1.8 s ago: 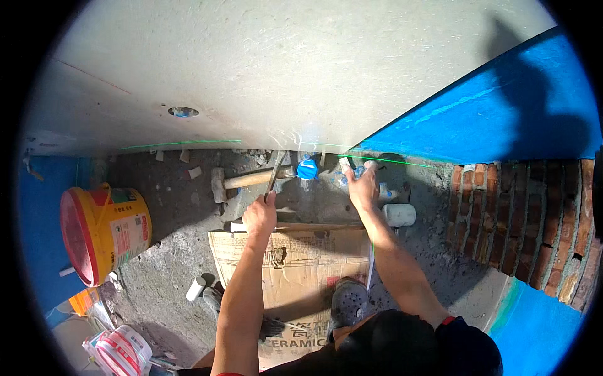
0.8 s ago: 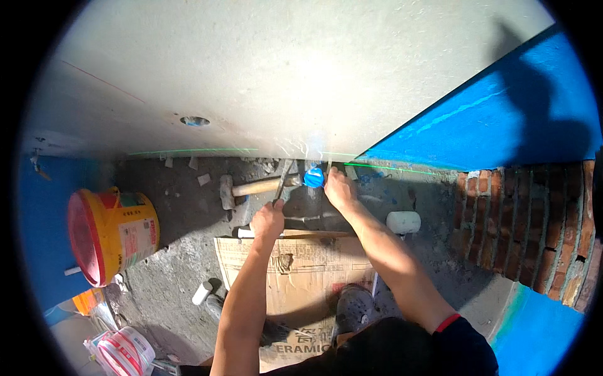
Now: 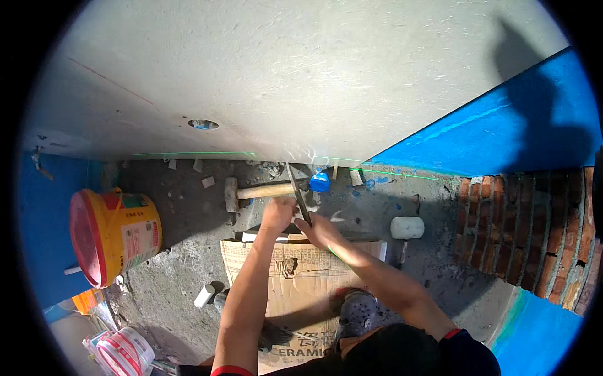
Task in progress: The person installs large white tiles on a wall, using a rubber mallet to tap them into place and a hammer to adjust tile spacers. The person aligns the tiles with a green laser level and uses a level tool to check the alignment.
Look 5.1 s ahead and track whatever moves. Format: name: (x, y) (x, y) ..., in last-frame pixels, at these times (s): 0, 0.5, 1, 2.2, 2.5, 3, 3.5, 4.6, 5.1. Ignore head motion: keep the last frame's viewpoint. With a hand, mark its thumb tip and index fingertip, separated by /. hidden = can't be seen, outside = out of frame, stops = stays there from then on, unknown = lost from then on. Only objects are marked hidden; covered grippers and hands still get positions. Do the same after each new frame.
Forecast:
flat steel chisel: (299, 195) (306, 195) (300, 202) hidden hidden hidden hidden (308, 229) (338, 217)
left hand: (288, 199)/(287, 204) (280, 187)/(278, 177) (259, 204)/(257, 197) (110, 147)/(106, 147) unknown
right hand: (297, 221)/(306, 224) (299, 227)/(305, 214) (294, 213)/(298, 217) (426, 152)/(421, 142) unknown

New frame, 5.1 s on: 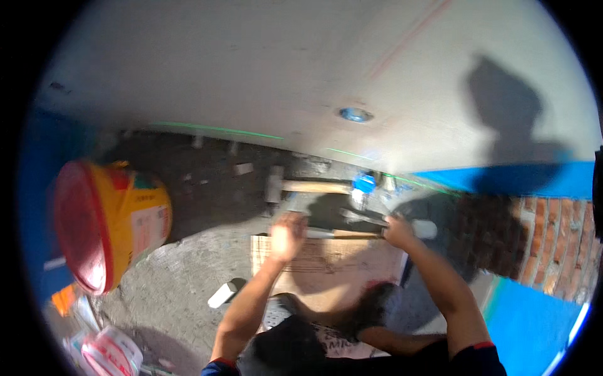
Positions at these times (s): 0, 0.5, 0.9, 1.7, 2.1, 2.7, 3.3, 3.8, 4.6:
flat steel chisel: (365, 218) (363, 218) (323, 199) (306, 188) (301, 190) (301, 187) (302, 182) (307, 183) (308, 182)
wooden-handled steel hammer: (305, 186) (318, 189) (298, 182) (289, 179) (273, 185) (270, 180) (272, 179) (265, 175) (265, 175)
left hand: (301, 222)/(301, 218) (304, 196)/(309, 180) (285, 191)/(292, 175) (272, 190)/(281, 173) (256, 197)/(263, 178) (258, 190)/(264, 173) (265, 180)/(262, 165) (243, 153)/(232, 151) (241, 150)/(238, 151)
right hand: (384, 228)/(388, 220) (385, 228)/(389, 218) (328, 226)/(332, 229) (299, 209)/(304, 212) (297, 215)/(302, 216) (293, 208)/(298, 211) (294, 199)/(297, 207) (299, 199)/(304, 207) (300, 198)/(304, 211)

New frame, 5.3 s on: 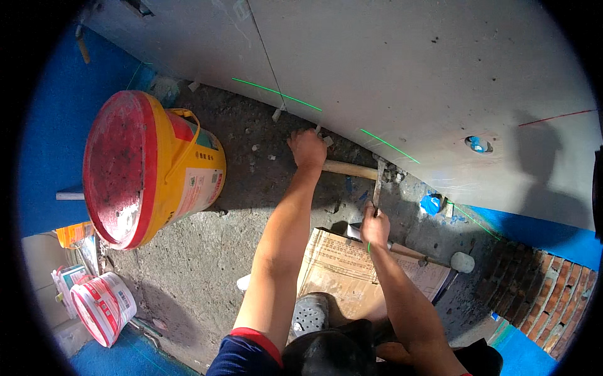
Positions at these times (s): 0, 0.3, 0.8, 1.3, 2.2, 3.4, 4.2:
flat steel chisel: (378, 187) (379, 186) (381, 189) (372, 190) (369, 185) (366, 184) (380, 193)
left hand: (317, 138)/(314, 137) (320, 137)/(316, 137) (327, 138)/(320, 138) (361, 193)/(353, 194) (367, 208)/(360, 211) (370, 209)/(362, 211) (336, 160)/(329, 155)
right hand: (370, 203)/(367, 213) (371, 203)/(368, 214) (371, 206)/(370, 214) (379, 202)/(372, 206) (431, 209)/(435, 210) (433, 205)/(435, 205) (369, 212)/(372, 216)

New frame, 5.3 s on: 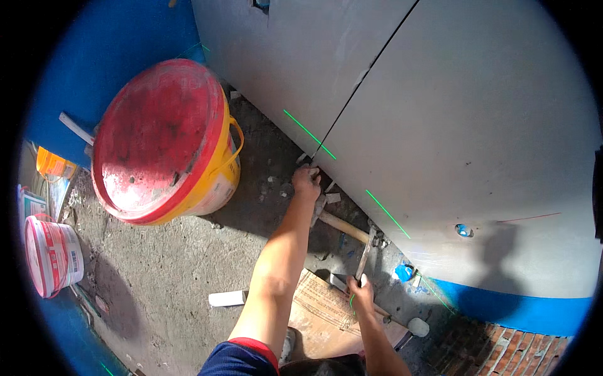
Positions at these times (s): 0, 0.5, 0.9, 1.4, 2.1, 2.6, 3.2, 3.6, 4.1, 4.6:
flat steel chisel: (365, 256) (364, 256) (362, 255) (365, 244) (356, 246) (357, 248) (352, 242) stops
left hand: (308, 169)/(306, 164) (309, 168)/(307, 161) (306, 166)/(309, 162) (325, 223)/(323, 219) (355, 262)/(352, 254) (352, 265)/(348, 271) (348, 257)/(335, 257) (346, 259)/(334, 258) (344, 256)/(332, 255) (349, 254)/(335, 252)
right hand: (349, 278)/(350, 282) (349, 277)/(350, 283) (347, 275)/(352, 278) (348, 256)/(361, 252) (385, 270)/(389, 274) (403, 278)/(402, 284) (405, 266)/(403, 274) stops

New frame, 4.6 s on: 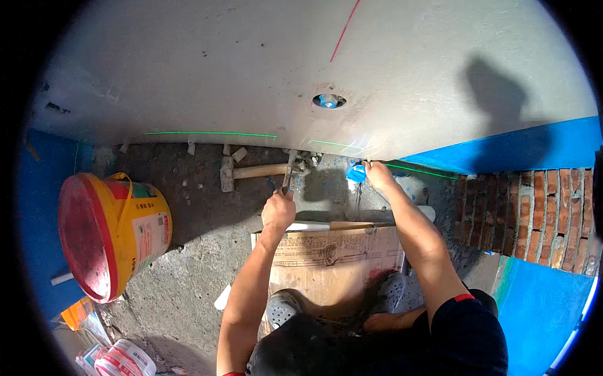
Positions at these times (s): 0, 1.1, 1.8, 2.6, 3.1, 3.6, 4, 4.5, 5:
left hand: (290, 191)/(281, 197) (292, 193)/(283, 200) (290, 195)/(282, 202) (293, 195)/(284, 202) (291, 195)/(282, 201) (291, 196)/(282, 201) (290, 196)/(281, 203) (290, 193)/(283, 197) (295, 202)/(293, 209)
right hand: (364, 162)/(369, 170) (362, 162)/(367, 170) (362, 163)/(367, 174) (369, 174)/(374, 184) (368, 168)/(374, 177) (369, 167)/(372, 177) (368, 167)/(372, 175) (368, 166)/(372, 175) (379, 171)/(383, 178)

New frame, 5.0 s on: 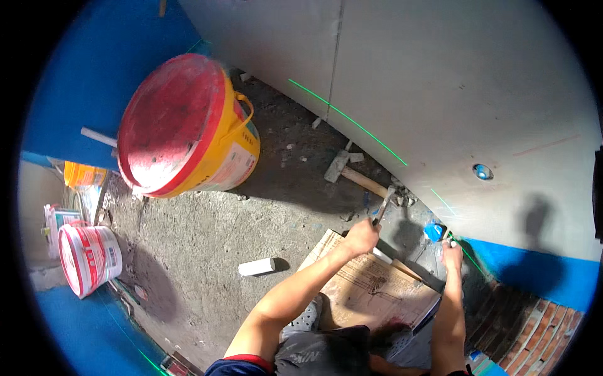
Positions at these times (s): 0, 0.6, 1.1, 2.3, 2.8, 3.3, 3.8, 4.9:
flat steel chisel: (383, 207) (403, 233) (402, 247) (400, 243) (399, 244) (405, 244) hidden (395, 240)
left hand: (381, 225)/(373, 229) (346, 161)/(342, 158) (329, 122)/(329, 117) (333, 129)/(333, 127) (332, 135)/(332, 130) (357, 153)/(354, 148) (363, 196)/(360, 188) (360, 206)/(359, 201)
right hand: (446, 240)/(446, 248) (399, 247)/(401, 255) (392, 263)/(400, 265) (386, 260)/(403, 259) (382, 264)/(395, 268) (379, 264)/(387, 264) (389, 223)/(395, 221) (379, 260)/(378, 258)

